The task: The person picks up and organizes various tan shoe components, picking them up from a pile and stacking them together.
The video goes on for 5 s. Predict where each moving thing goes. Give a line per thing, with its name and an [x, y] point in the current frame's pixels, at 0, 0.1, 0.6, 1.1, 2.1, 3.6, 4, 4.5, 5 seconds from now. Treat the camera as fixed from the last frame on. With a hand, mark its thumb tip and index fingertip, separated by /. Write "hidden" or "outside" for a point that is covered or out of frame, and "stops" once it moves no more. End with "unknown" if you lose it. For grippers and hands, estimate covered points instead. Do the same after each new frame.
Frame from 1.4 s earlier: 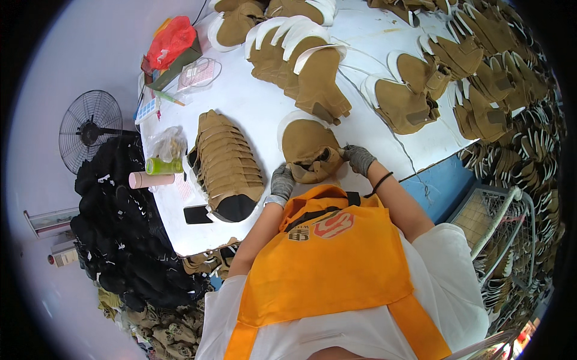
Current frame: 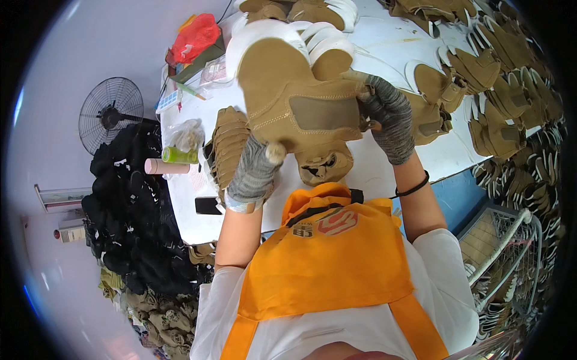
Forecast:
tan boot upper with white toe edge: [296, 94] [283, 102] [229, 113] [248, 114] [281, 130] [279, 142] [281, 155] [291, 160] [317, 184]
left hand: [280, 137]/[280, 111] [283, 150]/[280, 114] [278, 183]/[251, 138] [208, 166]/[239, 126] [229, 175]/[254, 127] [219, 151]/[233, 128] [235, 153]/[253, 132] [241, 154]/[258, 135] [274, 187]/[251, 152]
right hand: [359, 97]/[357, 82] [352, 99]/[350, 81] [337, 122]/[334, 102] [304, 156]/[304, 128] [293, 133]/[294, 131] [308, 137]/[304, 119] [301, 148]/[297, 131] [303, 129]/[286, 109] [306, 153]/[290, 136]

